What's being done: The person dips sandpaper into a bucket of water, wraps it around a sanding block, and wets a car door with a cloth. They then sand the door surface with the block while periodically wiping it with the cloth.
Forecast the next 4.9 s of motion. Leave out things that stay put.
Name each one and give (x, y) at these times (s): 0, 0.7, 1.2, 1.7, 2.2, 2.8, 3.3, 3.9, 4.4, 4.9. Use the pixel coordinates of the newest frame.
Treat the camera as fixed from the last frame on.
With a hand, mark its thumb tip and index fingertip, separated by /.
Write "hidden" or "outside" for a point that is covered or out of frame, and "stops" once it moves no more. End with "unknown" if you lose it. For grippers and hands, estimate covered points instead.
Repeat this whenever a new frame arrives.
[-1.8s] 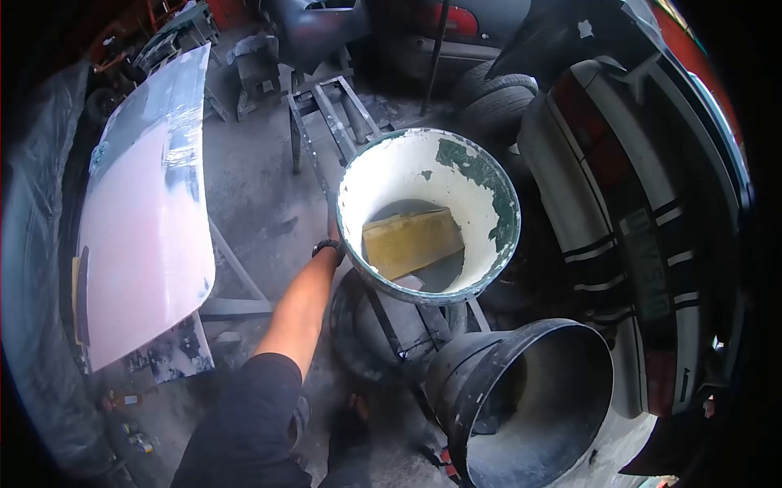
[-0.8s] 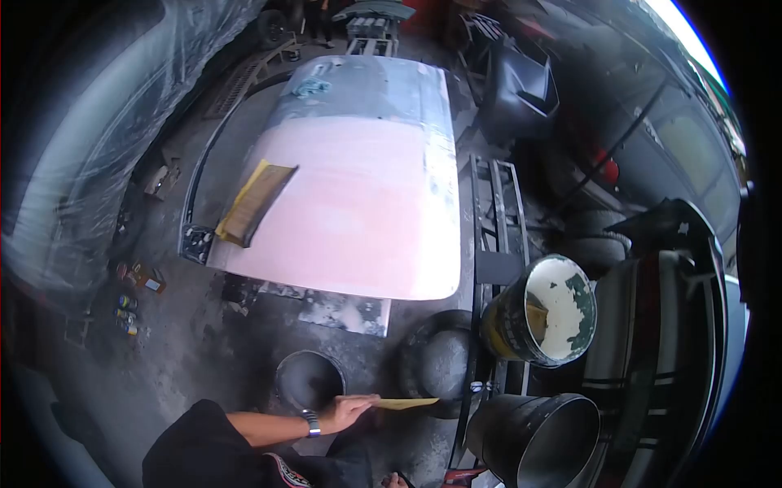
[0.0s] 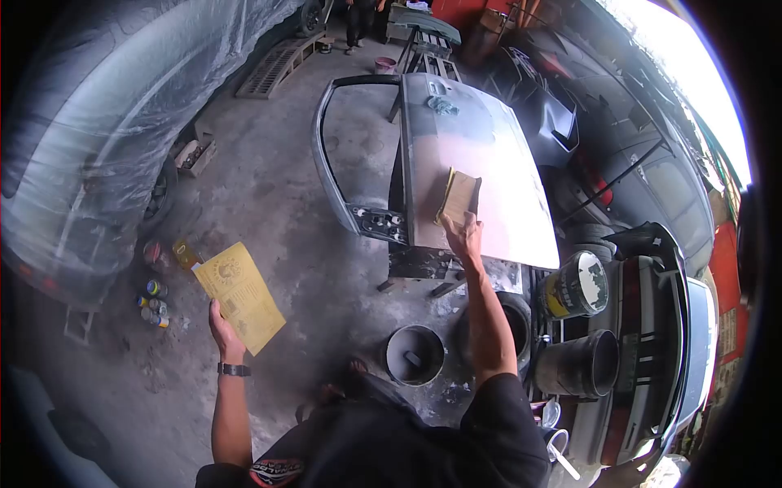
yellow-backed sandpaper sheet: (241, 296) (322, 173) (374, 155) (402, 145) (414, 132) (395, 122) (381, 121) (342, 131) (372, 151) (426, 289)
sanding block with dark sandpaper: (459, 200) (465, 211) (456, 206) (424, 179) (426, 178) (411, 161) (395, 166) (366, 158) (380, 184) (415, 304)
left hand: (213, 299)/(228, 291) (291, 149)/(323, 158) (364, 128)/(384, 144) (396, 130)/(417, 141) (404, 138)/(426, 146) (388, 121)/(415, 130) (380, 118)/(401, 115) (353, 116)/(371, 125) (377, 150)/(397, 140) (437, 298)/(470, 283)
right hand: (443, 218)/(467, 213) (449, 195)/(469, 193) (460, 186)/(454, 187) (406, 147)/(424, 150) (401, 149)/(434, 141) (390, 124)/(409, 126) (382, 120)/(387, 129) (328, 147)/(343, 131) (351, 152)/(379, 161) (419, 289)/(424, 295)

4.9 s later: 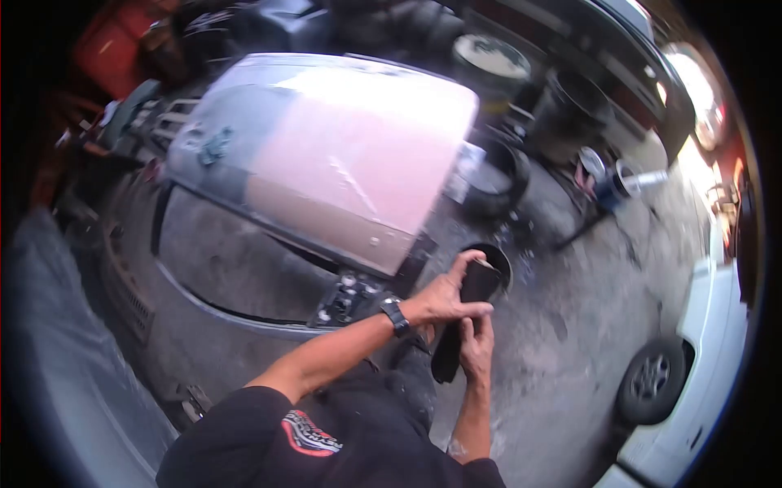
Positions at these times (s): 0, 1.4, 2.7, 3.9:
yellow-backed sandpaper sheet: (466, 311) (462, 327) (494, 308) (460, 322)
sanding block with dark sandpaper: (466, 314) (462, 327) (494, 308) (460, 322)
blue-green cloth: (215, 146) (215, 146) (215, 146) (286, 157)
left hand: (487, 310)/(483, 253) (455, 297)/(450, 296) (460, 164)/(454, 152) (300, 168)/(295, 150)
right hand: (462, 318)/(464, 305) (475, 337)/(449, 320) (478, 280)/(460, 290) (474, 296)/(462, 303)

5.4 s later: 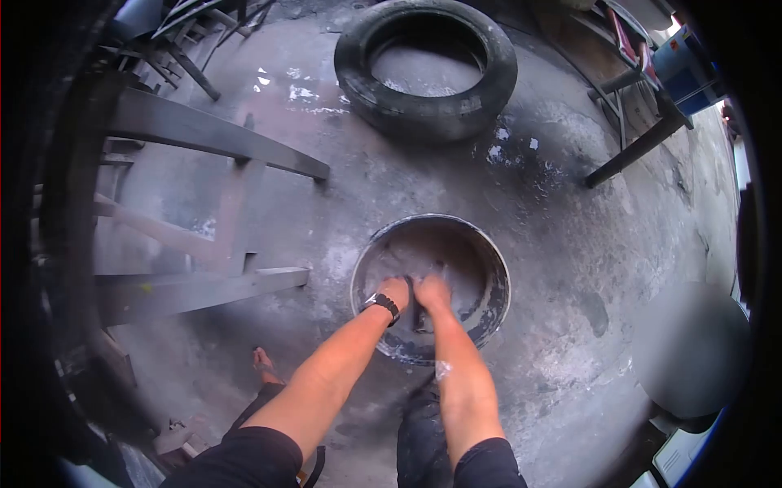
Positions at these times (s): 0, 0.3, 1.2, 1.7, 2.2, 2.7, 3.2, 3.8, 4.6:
yellow-backed sandpaper sheet: (419, 307) (452, 324) hidden hidden hidden hidden hidden hidden hidden
sanding block with dark sandpaper: (419, 307) (452, 324) hidden hidden hidden hidden hidden hidden hidden
left hand: (401, 294)/(397, 291) (412, 322)/(418, 312) unknown
right hand: (410, 277)/(423, 279) (467, 298)/(449, 297) unknown

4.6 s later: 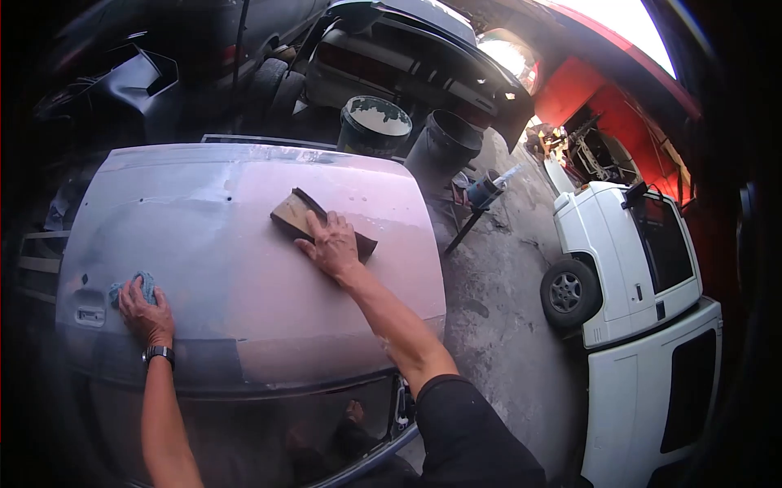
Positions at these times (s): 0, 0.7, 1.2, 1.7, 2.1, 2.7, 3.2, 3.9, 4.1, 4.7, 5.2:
yellow-backed sandpaper sheet: (363, 248) (286, 247) (284, 195) (309, 240) (301, 292) (268, 256) (322, 218) (264, 196) (266, 324) (267, 302) (258, 205)
sanding block with dark sandpaper: (321, 228) (316, 241) (309, 191) (323, 231) (316, 280) (297, 248) (287, 200) (286, 202) (282, 310) (286, 288) (282, 203)
right hand: (300, 242)/(313, 214) (297, 258)/(308, 227) (292, 201)/(302, 180) (323, 247)/(315, 217) (313, 303)/(308, 270) (280, 268)/(289, 233) (265, 216)/(280, 191) (267, 214)/(280, 192) (288, 334)/(276, 299) (292, 315)/(279, 277) (267, 214)/(274, 187)

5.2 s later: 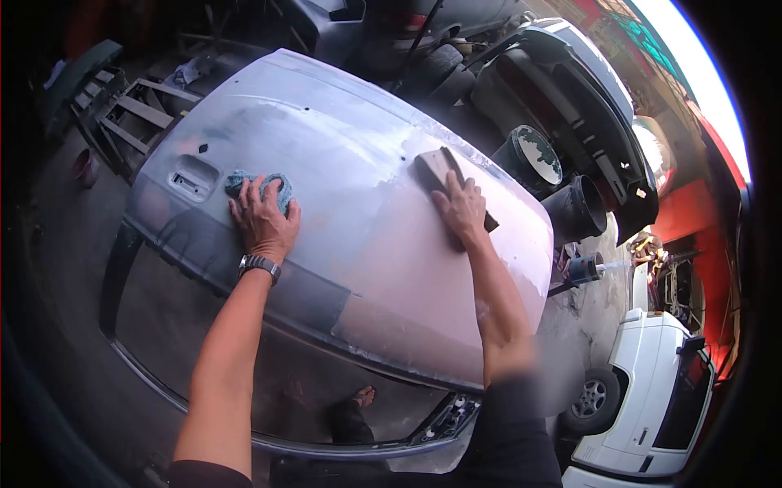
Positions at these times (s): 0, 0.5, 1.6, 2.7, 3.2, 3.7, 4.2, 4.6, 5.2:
yellow-backed sandpaper sheet: (430, 181) (443, 161) (404, 292) (393, 261) (431, 175) (407, 324) (405, 326) (406, 326) (419, 273)
sanding block with dark sandpaper: (453, 192) (465, 177) (435, 293) (425, 267) (456, 186) (437, 319) (438, 324) (438, 321) (451, 277)
right hand: (435, 194)/(452, 173) (448, 176)/(462, 159) (413, 311)/(434, 277) (401, 285)/(425, 251) (436, 188)/(454, 170) (422, 343)/(434, 304) (414, 342)/(434, 304) (414, 338)/(433, 303) (424, 282)/(448, 252)

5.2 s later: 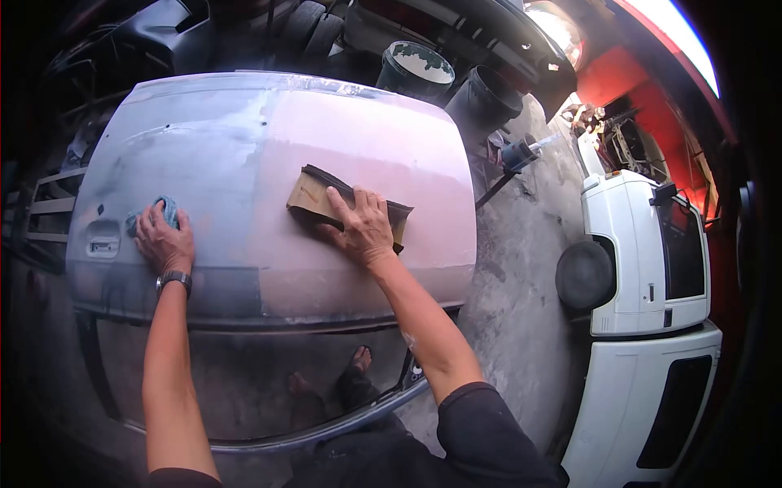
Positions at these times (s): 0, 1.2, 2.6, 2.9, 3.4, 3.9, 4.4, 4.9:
yellow-backed sandpaper sheet: (313, 221) (323, 217) (316, 217) (325, 207) (316, 110) (319, 247) (323, 180) (332, 244)
sanding block with dark sandpaper: (347, 211) (343, 208) (342, 206) (343, 197) (337, 110) (347, 230) (357, 175) (368, 236)
right hand: (324, 227)/(332, 188) (335, 219)/(334, 186) (329, 224)/(332, 187) (337, 210)/(333, 178) (321, 110)/(329, 92) (337, 255)/(333, 212) (334, 189)/(346, 153) (341, 256)/(354, 213)

